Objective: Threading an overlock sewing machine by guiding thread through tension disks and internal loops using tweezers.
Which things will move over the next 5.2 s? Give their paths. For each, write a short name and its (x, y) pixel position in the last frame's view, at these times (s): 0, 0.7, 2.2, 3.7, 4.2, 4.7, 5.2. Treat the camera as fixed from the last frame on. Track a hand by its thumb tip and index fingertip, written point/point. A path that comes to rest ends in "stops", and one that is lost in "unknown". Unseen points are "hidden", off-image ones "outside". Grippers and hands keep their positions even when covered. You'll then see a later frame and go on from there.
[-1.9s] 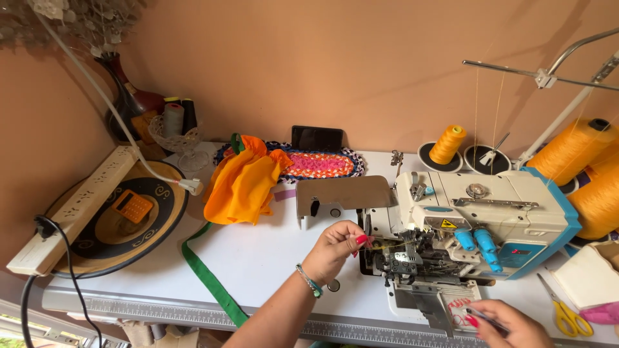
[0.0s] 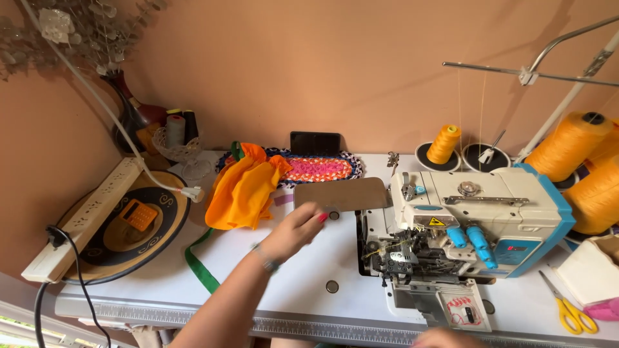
metal tweezers: hidden (444, 283) (394, 255) hidden (441, 323) (440, 326) (527, 308)
yellow thread strand: (369, 253) (371, 255) (379, 244) (403, 240) (388, 236) (386, 236) (381, 253)
left hand: (324, 216)/(322, 227) (340, 265)/(336, 256) (346, 281)/(347, 284) (401, 241)/(402, 245) (382, 235)/(382, 237) (379, 230)/(381, 233) (375, 251)/(369, 266)
right hand: outside/(450, 329) (453, 295)/(449, 277) (400, 266)/(404, 264) unknown

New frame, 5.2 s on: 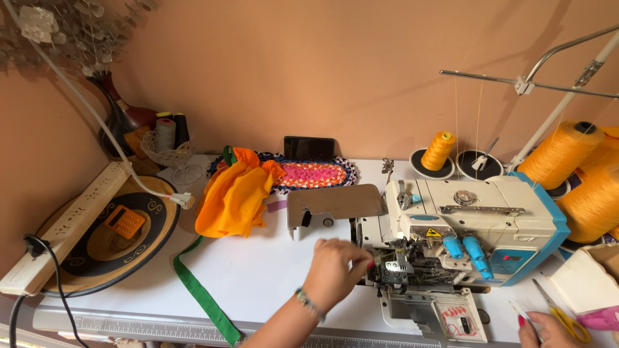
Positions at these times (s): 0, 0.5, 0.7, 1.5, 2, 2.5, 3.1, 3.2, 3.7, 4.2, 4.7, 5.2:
yellow thread strand: (379, 261) (388, 255) (392, 252) (397, 251) (393, 252) (400, 253) (362, 232) (347, 218) (340, 207) (333, 204) stops
yellow thread strand: hidden hidden hidden hidden hidden hidden hidden hidden hidden (401, 262) (353, 233) (351, 220)
left hand: (372, 258)/(365, 274) (355, 261)/(356, 256) (386, 251)/(389, 256) (393, 252)/(383, 258) (389, 253)/(383, 255) (396, 254)/(397, 260) (329, 224)/(334, 221) (312, 208)/(312, 208) (306, 184)/(296, 173) (402, 264)/(388, 267) (334, 229)/(327, 230) (338, 204)/(351, 210)
right hand: (522, 326)/(529, 314) (517, 313)/(532, 304) stops

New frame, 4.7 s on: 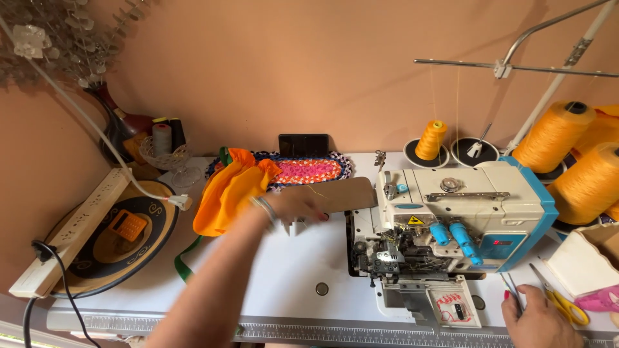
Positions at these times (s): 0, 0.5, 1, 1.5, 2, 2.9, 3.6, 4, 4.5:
metal tweezers: (514, 291) (515, 293) (510, 284) (522, 289) (426, 268) (412, 250) (420, 254) (418, 253) (422, 257)
yellow thread strand: (346, 225) (346, 212) (315, 202) stops
left hand: (323, 222)/(318, 223) (327, 198)/(340, 203) (328, 287)/(331, 275) (321, 287)/(325, 276) (324, 287)/(328, 280) (324, 289)/(328, 279) (324, 287)/(328, 279) (324, 287)/(327, 279) (395, 270)/(396, 260)
right hand: (511, 299)/(523, 290) (511, 301)/(523, 293) (514, 296)/(518, 294) (527, 306)/(527, 287) (432, 278)/(433, 273) (420, 258)/(420, 252) (429, 264)/(430, 263) (429, 260)/(430, 266) (434, 265)/(433, 270)

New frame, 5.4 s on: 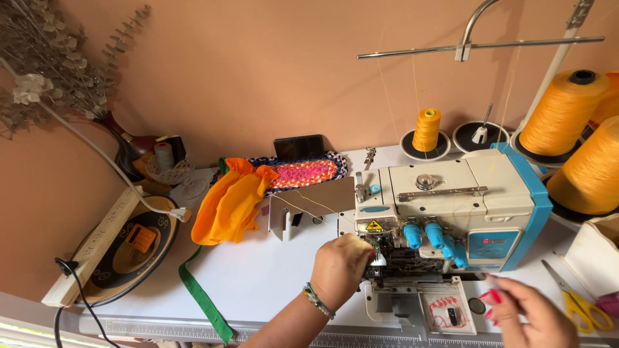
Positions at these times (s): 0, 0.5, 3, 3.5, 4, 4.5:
metal tweezers: (489, 281) (572, 237) hidden hidden hidden hidden
left hand: (366, 252)/(370, 254) (359, 259)/(367, 262) (375, 257)/(388, 261) (375, 259)/(390, 262) (373, 264)/(382, 265) (373, 265)/(383, 265)
right hand: (494, 294)/(490, 278) (555, 238)/(549, 229) unknown

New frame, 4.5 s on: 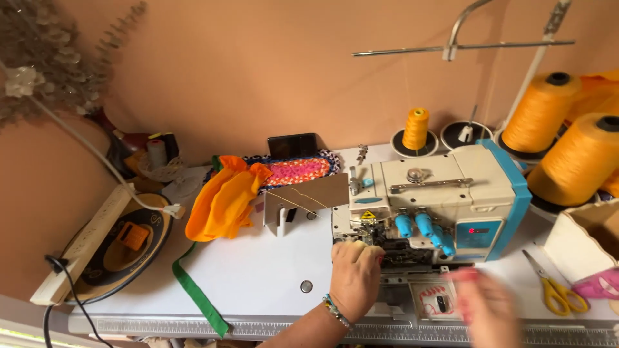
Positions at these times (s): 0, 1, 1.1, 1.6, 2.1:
metal tweezers: hidden hidden hidden (391, 248) (369, 244)
left hand: (372, 254)/(381, 254) (352, 275)/(357, 268) (339, 270)/(344, 265) (306, 263)/(309, 254) (305, 269)/(308, 260)
right hand: (460, 276)/(446, 283) (386, 259)/(384, 248) (387, 258)/(384, 247) (402, 272)/(401, 249) (379, 257)/(378, 245)

